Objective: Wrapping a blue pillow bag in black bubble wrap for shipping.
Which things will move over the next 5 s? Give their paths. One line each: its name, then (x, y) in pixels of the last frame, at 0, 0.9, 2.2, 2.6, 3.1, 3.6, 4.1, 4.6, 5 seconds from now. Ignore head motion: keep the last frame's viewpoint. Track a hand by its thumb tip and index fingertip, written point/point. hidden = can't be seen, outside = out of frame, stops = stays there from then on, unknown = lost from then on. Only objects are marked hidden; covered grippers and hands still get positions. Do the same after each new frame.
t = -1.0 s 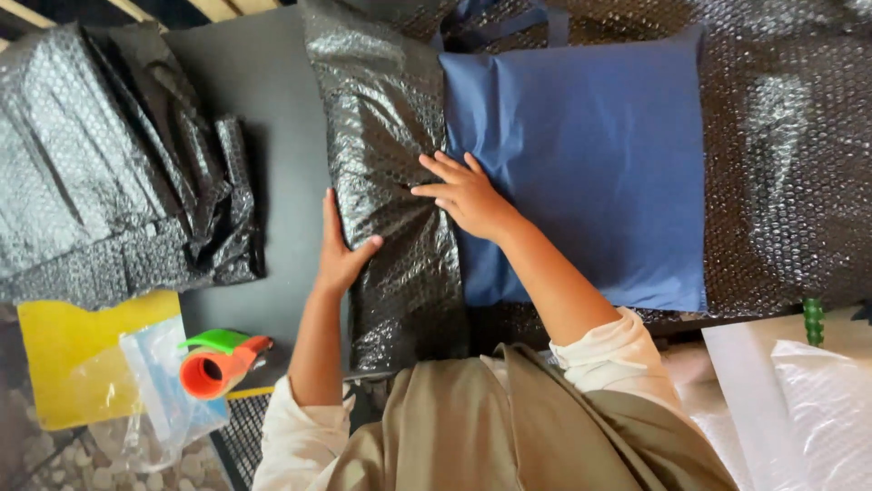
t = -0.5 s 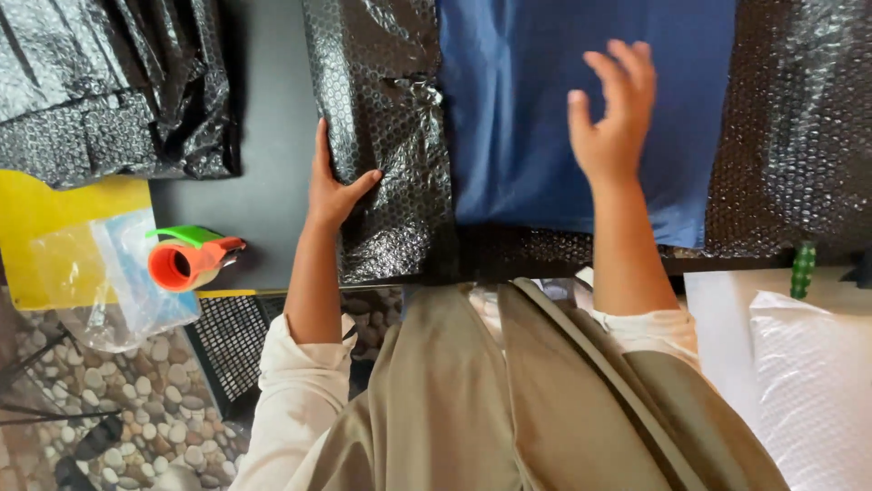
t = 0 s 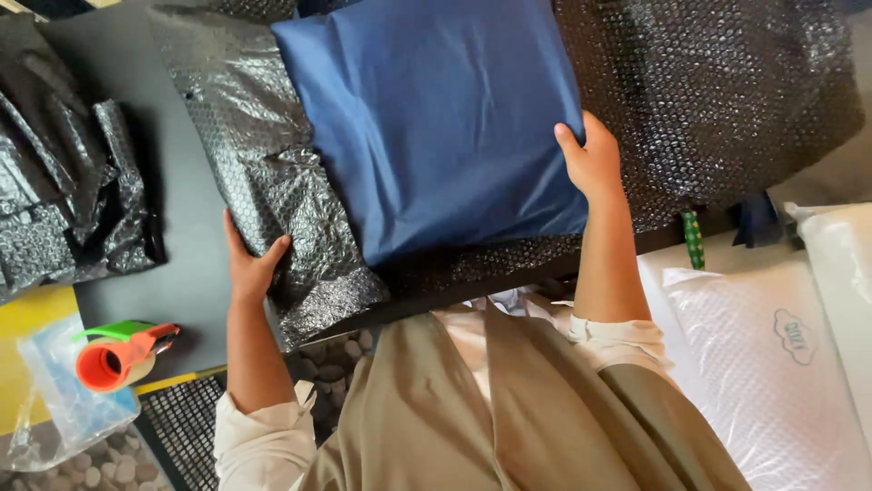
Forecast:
blue pillow bag: (422, 116) (415, 112) (392, 72) (392, 72) hidden hidden hidden hidden hidden
black bubble wrap sheet: (640, 109) (633, 100) (469, 143) (404, 129) (374, 133) (386, 143) (384, 127) (365, 105) (376, 122)
left hand: (291, 233)/(223, 207) (308, 245)/(224, 205) (313, 210)/(298, 169) (339, 189)/(313, 181) (302, 191)/(292, 187) (296, 213)/(279, 194) (300, 198)/(289, 177) (305, 200)/(289, 183) (302, 204)/(277, 190)
right hand: (556, 125)/(566, 116) (548, 160)/(559, 164) (495, 251)/(458, 248) (431, 272)/(383, 260) (431, 207)/(405, 187) outside outside outside (257, 18)/(248, 3)

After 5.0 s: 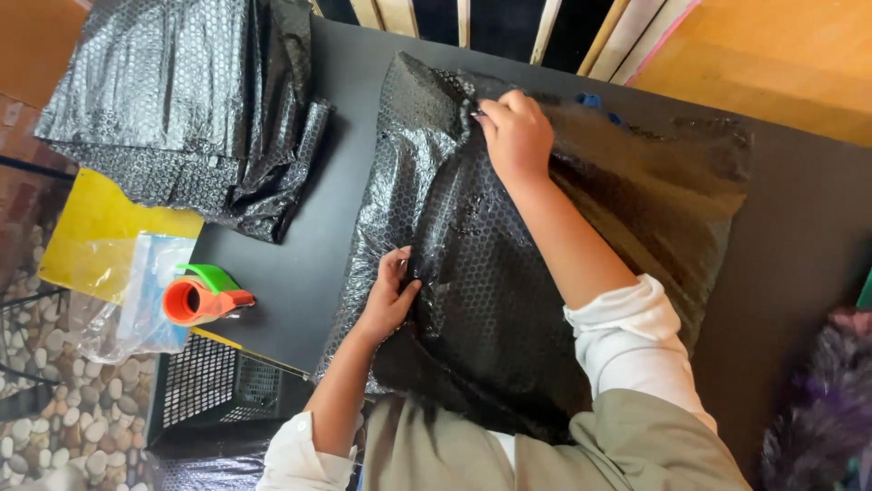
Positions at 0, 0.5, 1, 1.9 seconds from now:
black bubble wrap sheet: (525, 259) (526, 264) (511, 279) (501, 295)
left hand: (416, 282)/(405, 261) (403, 289)/(415, 252) (401, 314)/(422, 272) (349, 306)/(369, 260)
right hand: (482, 123)/(484, 111) (408, 311)/(419, 259) (392, 375)/(405, 308) (381, 339)/(405, 319)

